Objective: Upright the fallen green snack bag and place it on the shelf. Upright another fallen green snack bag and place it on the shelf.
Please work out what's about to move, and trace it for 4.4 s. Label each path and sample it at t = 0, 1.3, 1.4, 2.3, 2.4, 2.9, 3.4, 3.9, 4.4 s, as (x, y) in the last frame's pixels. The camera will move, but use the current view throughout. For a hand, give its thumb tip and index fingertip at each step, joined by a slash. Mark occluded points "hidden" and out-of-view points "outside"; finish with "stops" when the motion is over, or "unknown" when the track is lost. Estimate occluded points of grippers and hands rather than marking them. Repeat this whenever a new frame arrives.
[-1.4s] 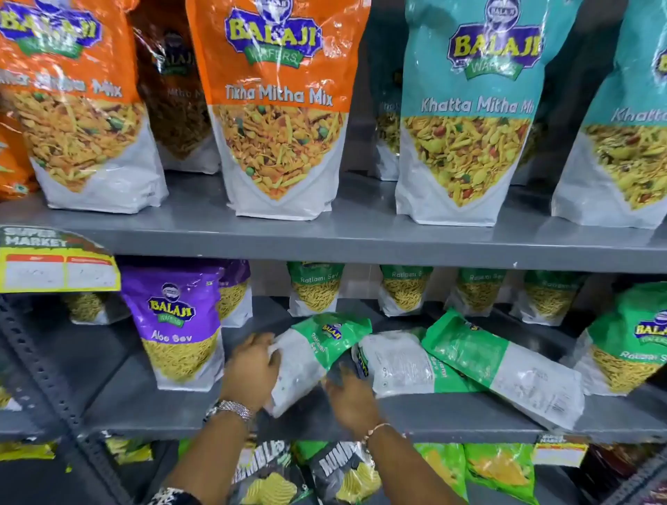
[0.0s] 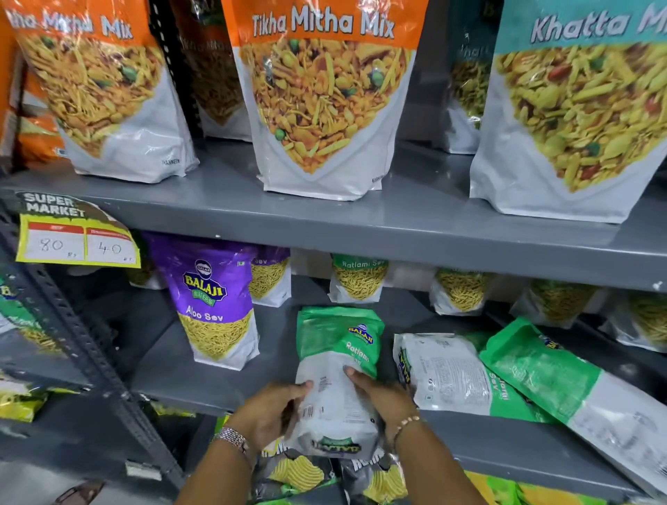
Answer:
green Ratlami Sev snack bag: (337, 377) (339, 319) (337, 317) (343, 327) (343, 325) (336, 319) (335, 324) (326, 333) (326, 333)
left hand: (314, 388)/(317, 404) (307, 358)/(302, 339) (307, 360)/(303, 341) (299, 404)/(334, 382) (282, 381)/(303, 342) (305, 341)/(310, 320) (292, 347)/(300, 338) (279, 389)/(281, 376) (467, 403)/(465, 356)
right hand: (341, 377)/(347, 388) (349, 359)/(363, 341) (351, 356)/(373, 347) (327, 398)/(361, 353) (338, 391)/(359, 350) (371, 363)/(359, 342) (364, 372)/(364, 368) (443, 426)/(437, 392) (577, 439)/(587, 392)

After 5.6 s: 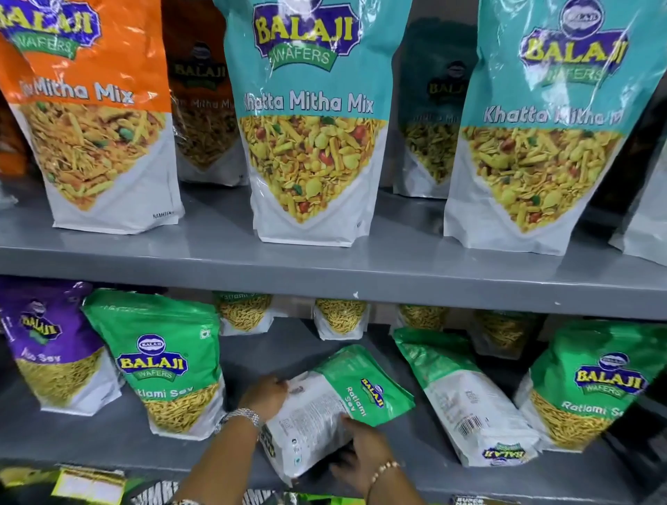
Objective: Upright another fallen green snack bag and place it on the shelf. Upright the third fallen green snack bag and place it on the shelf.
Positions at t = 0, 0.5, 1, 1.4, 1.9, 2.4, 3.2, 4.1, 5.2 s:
green Ratlami Sev snack bag: (331, 409) (335, 370) (323, 380) (322, 376) (331, 371) (345, 379) (343, 359) (331, 371) (325, 372)
green Ratlami Sev snack bag: (466, 396) (466, 396) (466, 396) (466, 396) (466, 396) (466, 396) (466, 396) (466, 396) (458, 413)
left hand: (285, 382)/(284, 388) (288, 404)/(288, 376) (271, 411)/(280, 407) (269, 402)/(277, 401) (288, 418)/(297, 406) (276, 432)/(300, 427) (306, 380)/(312, 369) (285, 389)/(294, 398) (408, 462)/(404, 446)
right hand: (334, 421)/(333, 430) (353, 398)/(357, 368) (355, 420)/(346, 381) (374, 415)/(369, 416) (321, 484)/(350, 430) (325, 451)/(362, 396) (362, 423)/(368, 383) (348, 432)/(360, 405) (466, 483)/(476, 425)

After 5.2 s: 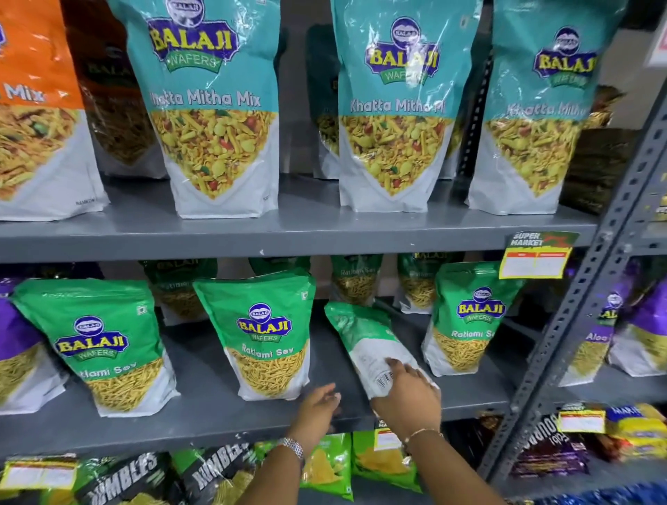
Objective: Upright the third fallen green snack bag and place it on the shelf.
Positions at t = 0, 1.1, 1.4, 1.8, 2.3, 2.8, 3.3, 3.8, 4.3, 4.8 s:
green Ratlami Sev snack bag: (375, 352) (385, 361) (378, 328) (375, 328) (377, 328) (381, 321) (386, 327) (387, 325) (372, 325) (375, 324)
left hand: (337, 397)/(336, 387) (390, 380)/(381, 366) (370, 357)/(367, 330) (350, 355)/(349, 335) (353, 369)/(354, 341) (346, 404)/(361, 359) (339, 369)/(335, 339) (355, 367)/(353, 337) (347, 372)/(341, 342) (345, 371)/(343, 339)
right hand: (379, 400)/(388, 359) (395, 363)/(392, 376) (389, 340)/(394, 322) (394, 367)/(405, 346) (401, 375)/(403, 365) (357, 381)/(397, 344) (416, 386)/(411, 363) (415, 366)/(411, 371) (400, 359)/(392, 366) (400, 359)/(392, 367)

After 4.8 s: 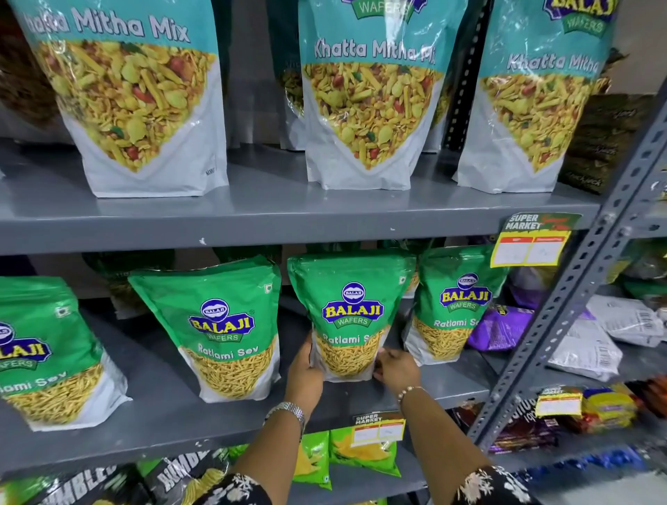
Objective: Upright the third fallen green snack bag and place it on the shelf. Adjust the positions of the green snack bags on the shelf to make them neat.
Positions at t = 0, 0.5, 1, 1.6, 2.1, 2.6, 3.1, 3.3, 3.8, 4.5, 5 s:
left hand: (318, 366)/(316, 331) (326, 356)/(320, 329) (312, 378)/(307, 360) (413, 359)/(410, 328) (422, 368)/(421, 331) (418, 363)/(418, 329) (420, 391)/(411, 353) (356, 431)/(349, 391) (337, 367)/(334, 346) (327, 368)/(327, 346) (219, 434)/(211, 407)
right hand: (378, 350)/(369, 359) (382, 349)/(378, 363) (436, 348)/(441, 354) (461, 350)/(458, 331) (463, 369)/(462, 335) (454, 365)/(457, 331) (460, 378)/(465, 344) (430, 402)/(421, 372) (374, 375)/(379, 340) (370, 377)/(374, 341) (328, 409)/(323, 385)

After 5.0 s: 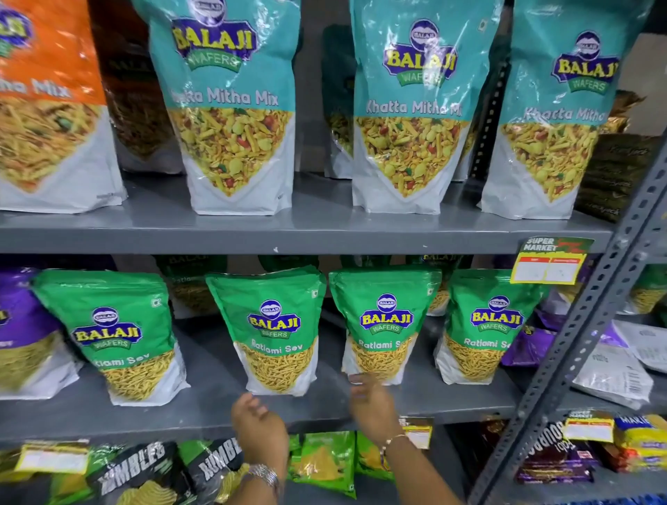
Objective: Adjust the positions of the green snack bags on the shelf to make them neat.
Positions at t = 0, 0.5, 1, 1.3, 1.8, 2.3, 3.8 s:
green Ratlami Sev snack bag: (117, 336) (117, 336) (117, 336) (117, 336) (117, 336) (131, 335) (158, 328)
left hand: (263, 420)/(256, 397) (238, 390)/(236, 349) (251, 377)/(243, 345) (251, 378)/(244, 346) (195, 414)/(193, 392) (84, 416)/(90, 373) (106, 415)/(121, 375)
right hand: (359, 408)/(354, 386) (301, 405)/(306, 364) (302, 405)/(308, 363) (302, 407)/(307, 364) (277, 411)/(275, 393) (140, 414)/(166, 365) (173, 439)/(192, 389)

